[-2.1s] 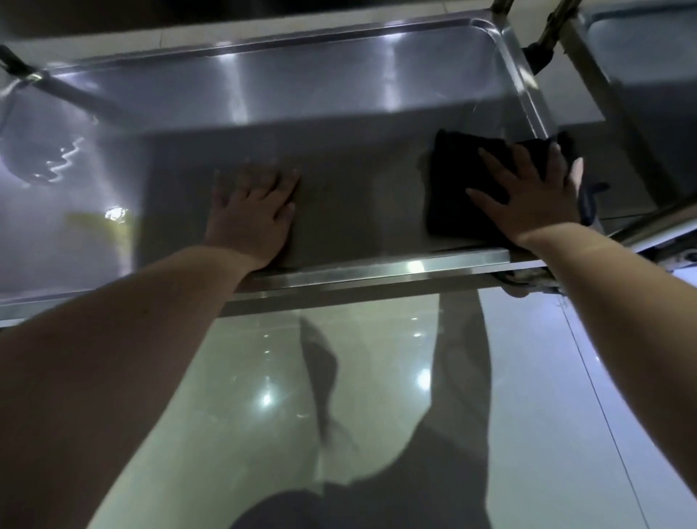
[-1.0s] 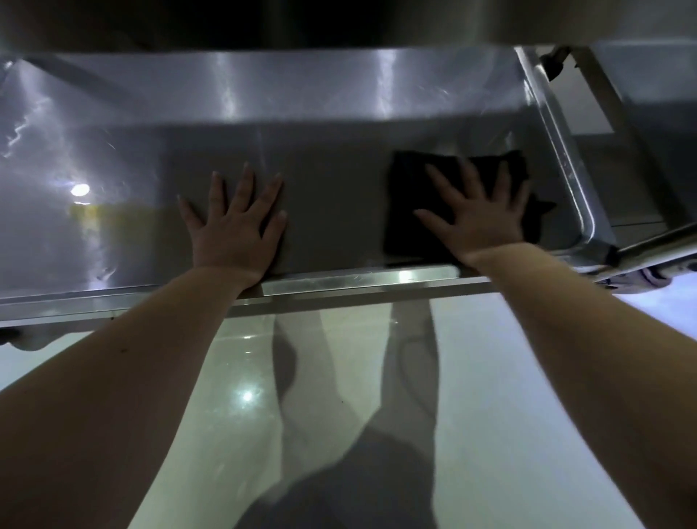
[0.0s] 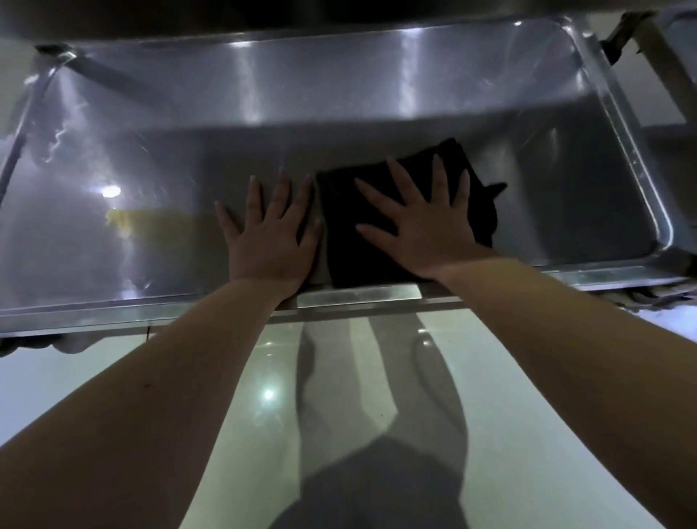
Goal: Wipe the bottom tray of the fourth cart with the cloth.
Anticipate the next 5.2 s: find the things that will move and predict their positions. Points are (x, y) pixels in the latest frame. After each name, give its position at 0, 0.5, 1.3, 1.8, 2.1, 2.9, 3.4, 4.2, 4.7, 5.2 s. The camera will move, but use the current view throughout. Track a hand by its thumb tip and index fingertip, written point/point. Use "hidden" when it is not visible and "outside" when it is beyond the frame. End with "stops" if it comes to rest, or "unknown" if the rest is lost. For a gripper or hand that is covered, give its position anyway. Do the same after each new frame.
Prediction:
black cloth: (401, 218) (414, 183) (454, 221) (465, 111) (503, 224) (535, 193) (544, 115) (590, 206) (420, 241) (345, 138)
left hand: (314, 216)/(305, 174) (316, 217)/(308, 173) (328, 216)/(310, 174) (339, 221)/(316, 172) (338, 224)/(314, 175) (405, 199)/(381, 158) (403, 204)/(381, 162) (269, 213)/(267, 174) (232, 224)/(221, 182) (232, 223)/(220, 179)
right hand: (360, 214)/(364, 165) (368, 196)/(379, 149) (413, 234)/(423, 184) (425, 121)/(442, 88) (463, 238)/(472, 189) (496, 203)/(507, 160) (505, 126)/(519, 93) (548, 219)/(558, 173) (386, 271)/(380, 218) (302, 158)/(318, 121)

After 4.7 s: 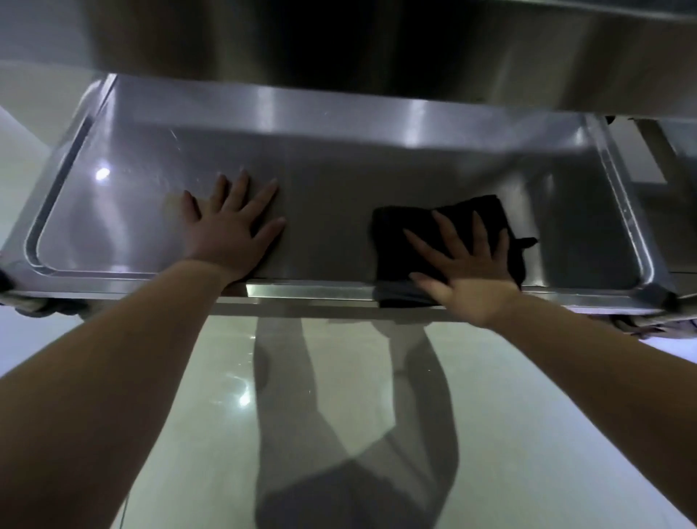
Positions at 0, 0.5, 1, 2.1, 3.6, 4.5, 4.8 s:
black cloth: (448, 251) (384, 156) (372, 199) (332, 231) (257, 245) (256, 156) (220, 214)
left hand: (278, 218)/(271, 180) (280, 217)/(272, 177) (280, 219)/(273, 178) (312, 196)/(299, 156) (331, 268)/(317, 214) (323, 167)/(308, 126) (290, 233)/(278, 182)
right hand: (415, 273)/(414, 227) (345, 168)/(360, 139) (336, 202)/(343, 167) (363, 205)/(372, 176) (376, 217)/(389, 188) (319, 223)/(332, 185) (319, 222)/(333, 184)

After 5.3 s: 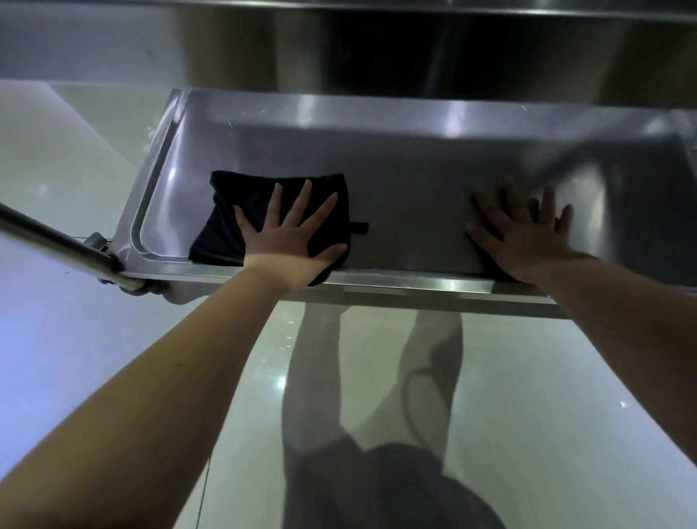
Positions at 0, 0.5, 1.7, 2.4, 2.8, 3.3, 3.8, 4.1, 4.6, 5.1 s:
black cloth: (276, 222) (392, 231) (388, 231) (490, 245) (353, 228) (438, 233) (330, 227) (218, 226) (208, 224) (214, 143)
left hand: (342, 241)/(333, 193) (464, 237)/(456, 195) (448, 243)/(433, 195) (562, 261)/(549, 212) (411, 230)/(384, 187) (494, 247)/(477, 197) (390, 236)/(373, 190) (273, 230)/(256, 186) (260, 225)/(246, 182) (261, 146)/(250, 112)
right hand: (468, 226)/(475, 190) (474, 226)/(479, 188) (468, 224)/(480, 186) (557, 219)/(562, 185) (555, 218)/(561, 185) (554, 222)/(558, 188) (394, 201)/(397, 165) (362, 225)/(359, 191) (301, 213)/(304, 181) (300, 215)/(300, 182)

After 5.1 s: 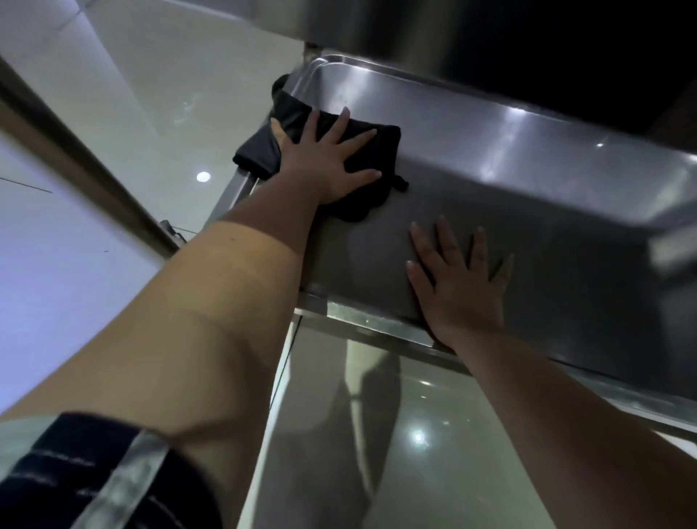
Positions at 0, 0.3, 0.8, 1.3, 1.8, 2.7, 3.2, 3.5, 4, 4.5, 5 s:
black cloth: (323, 155) (314, 202) (317, 153) (270, 237) (356, 268) (452, 302) (301, 255) (459, 243) (309, 177) (430, 277) (312, 250)
left hand: (379, 172)/(369, 132) (368, 226)/(362, 177) (377, 170)/(355, 136) (329, 258)/(321, 201) (428, 293)/(412, 231) (530, 337)/(519, 278) (369, 266)/(339, 214) (531, 258)/(524, 214) (365, 187)/(342, 149) (465, 301)/(457, 243) (374, 264)/(356, 214)
right hand: (414, 262)/(419, 224) (415, 261)/(421, 223) (417, 262)/(423, 222) (413, 260)/(418, 225) (511, 260)/(519, 230) (560, 283)/(563, 248) (559, 283)/(563, 248) (558, 284)/(569, 249) (559, 281)/(573, 246) (560, 282)/(572, 249) (642, 308)/(636, 272)

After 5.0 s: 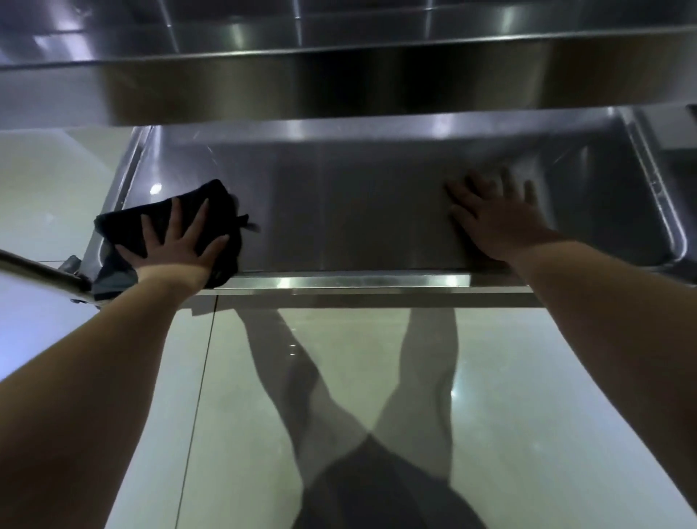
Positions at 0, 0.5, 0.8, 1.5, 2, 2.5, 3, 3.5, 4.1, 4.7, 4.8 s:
black cloth: (167, 241) (418, 246) (319, 230) (512, 238) (509, 243) outside hidden hidden hidden hidden hidden
left hand: (227, 238)/(203, 203) (472, 256)/(467, 214) (372, 236)/(358, 194) (533, 235)/(528, 211) (482, 213)/(488, 195) outside unknown
right hand: (451, 205)/(448, 177) (472, 210)/(469, 178) (506, 201)/(505, 173) (555, 190)/(551, 169) (572, 221)/(556, 206) outside unknown

